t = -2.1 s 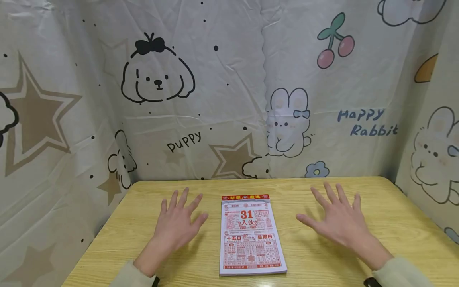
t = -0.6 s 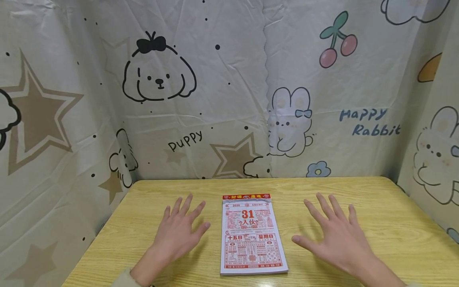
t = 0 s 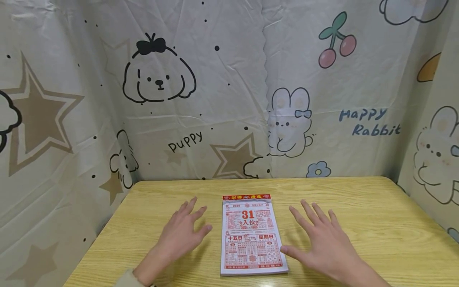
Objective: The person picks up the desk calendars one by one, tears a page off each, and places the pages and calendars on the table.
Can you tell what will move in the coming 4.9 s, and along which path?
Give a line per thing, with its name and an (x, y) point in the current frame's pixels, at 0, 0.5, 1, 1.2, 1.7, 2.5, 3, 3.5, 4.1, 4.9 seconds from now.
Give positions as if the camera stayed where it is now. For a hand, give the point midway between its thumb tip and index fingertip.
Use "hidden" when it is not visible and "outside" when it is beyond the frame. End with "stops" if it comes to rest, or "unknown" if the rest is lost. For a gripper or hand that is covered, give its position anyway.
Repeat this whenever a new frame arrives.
red-printed calendar page numbered 31: (252, 235) (252, 235) (252, 235) (252, 235) (252, 235) (249, 236) (249, 235) (249, 234) (249, 229) (250, 223)
left hand: (209, 214) (216, 221) (220, 226) (220, 228) (223, 229) (223, 232) (221, 232) (221, 232) (222, 233) (228, 235)
right hand: (284, 224) (267, 231) (253, 234) (250, 238) (246, 249) (243, 250) (243, 252) (248, 250) (260, 241) (254, 228)

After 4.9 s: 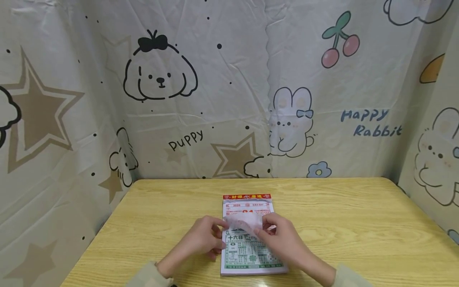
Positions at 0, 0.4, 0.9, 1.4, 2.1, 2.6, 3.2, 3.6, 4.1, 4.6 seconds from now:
red-printed calendar page numbered 31: (251, 223) (258, 225) (261, 226) (262, 227) (263, 227) (264, 227) stops
right hand: (255, 228) (263, 216) (273, 214) (276, 216) (278, 217) (280, 218) (283, 219) stops

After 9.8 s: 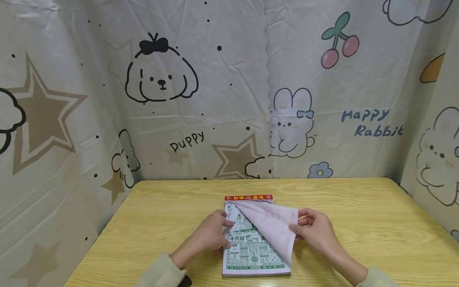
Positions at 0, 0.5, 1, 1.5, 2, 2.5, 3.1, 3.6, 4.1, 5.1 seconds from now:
red-printed calendar page numbered 31: (274, 226) (275, 226) (276, 226) (276, 226) (279, 226) (280, 225) (279, 225) (281, 224) (282, 224) (287, 221)
right hand: (290, 220) (292, 219) (292, 216) (292, 217) (297, 218) (298, 216) (298, 215) (301, 216) (302, 216) (310, 216)

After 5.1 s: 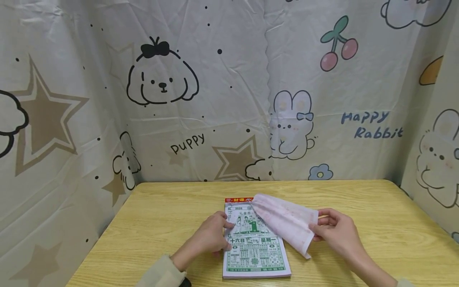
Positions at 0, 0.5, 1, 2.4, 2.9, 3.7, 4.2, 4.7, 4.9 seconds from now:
red-printed calendar page numbered 31: (288, 222) (290, 221) (290, 224) (293, 224) (295, 223) stops
right hand: (310, 218) (313, 218) (314, 218) (320, 218) (322, 219) (323, 215) (323, 217) stops

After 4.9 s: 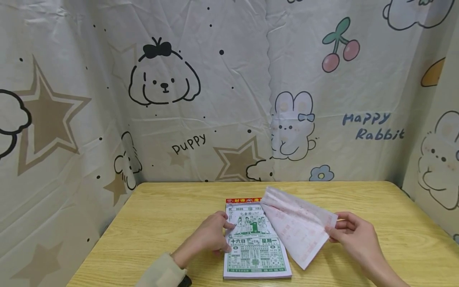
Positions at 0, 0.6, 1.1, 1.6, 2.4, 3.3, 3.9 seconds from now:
red-printed calendar page numbered 31: (298, 225) (304, 223) (304, 222) (305, 223) (305, 223) (314, 210) (331, 214)
right hand: (327, 220) (332, 221) (333, 221) (334, 221) (335, 223) (346, 225) (366, 218)

